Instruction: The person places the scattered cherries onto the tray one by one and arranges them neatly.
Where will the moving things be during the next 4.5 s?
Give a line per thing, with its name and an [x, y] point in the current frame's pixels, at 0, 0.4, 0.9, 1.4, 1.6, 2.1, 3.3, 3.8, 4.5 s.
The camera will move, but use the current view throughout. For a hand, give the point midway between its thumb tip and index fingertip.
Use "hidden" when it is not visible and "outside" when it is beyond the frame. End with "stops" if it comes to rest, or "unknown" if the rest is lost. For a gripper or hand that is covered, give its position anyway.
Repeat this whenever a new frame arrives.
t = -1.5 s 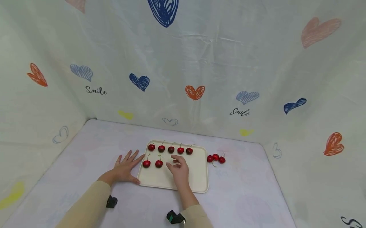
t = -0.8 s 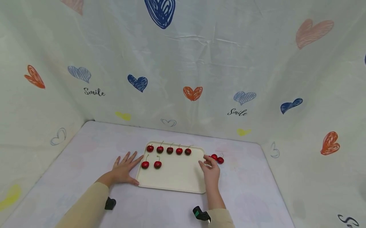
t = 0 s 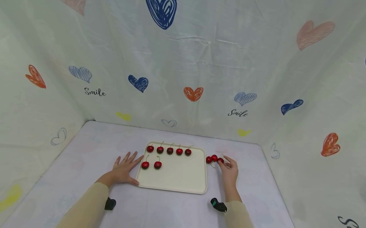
red cherry: [221, 161] [221, 161] [221, 161] [223, 160] [222, 158] [211, 159] [173, 165] [169, 164] [169, 165]
right hand: [221, 160] [220, 161] [220, 162] [222, 160] [221, 159] [209, 160] [171, 167] [166, 166] [165, 167]

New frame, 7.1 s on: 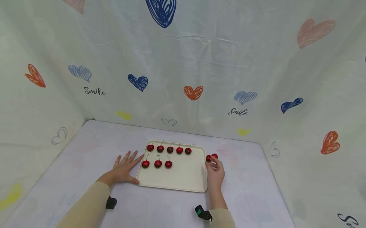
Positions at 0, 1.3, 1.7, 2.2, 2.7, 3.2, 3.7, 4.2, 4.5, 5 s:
red cherry: [214, 156] [214, 157] [215, 157] [216, 160] [212, 164] [199, 166] [191, 163] [187, 164] [183, 163] [180, 162]
right hand: [207, 161] [214, 158] [213, 158] [214, 161] [209, 164] [197, 166] [191, 166] [184, 163] [178, 164] [177, 163]

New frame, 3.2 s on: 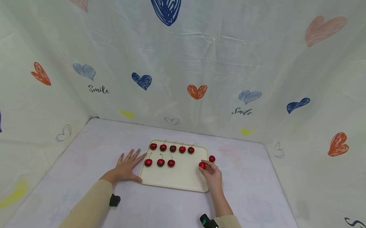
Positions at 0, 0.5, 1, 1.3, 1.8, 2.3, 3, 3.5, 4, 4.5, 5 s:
red cherry: [202, 165] [194, 163] [189, 163] [186, 162] [183, 161] [181, 163] stops
right hand: [199, 166] [193, 165] [187, 162] [181, 164] [180, 163] [176, 164] [177, 165] [177, 165] [177, 164] [188, 160] [207, 160]

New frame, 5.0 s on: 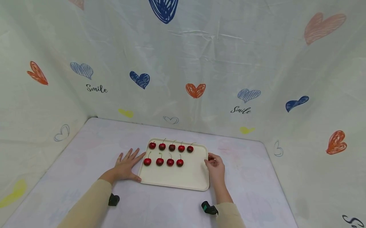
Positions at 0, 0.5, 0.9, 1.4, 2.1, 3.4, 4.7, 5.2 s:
red cherry: [210, 158] [211, 157] [211, 157] [211, 158] [205, 155] [194, 162] [190, 163] [189, 163]
right hand: [206, 158] [211, 158] [210, 157] [210, 157] [204, 155] [191, 163] [185, 164] [185, 164]

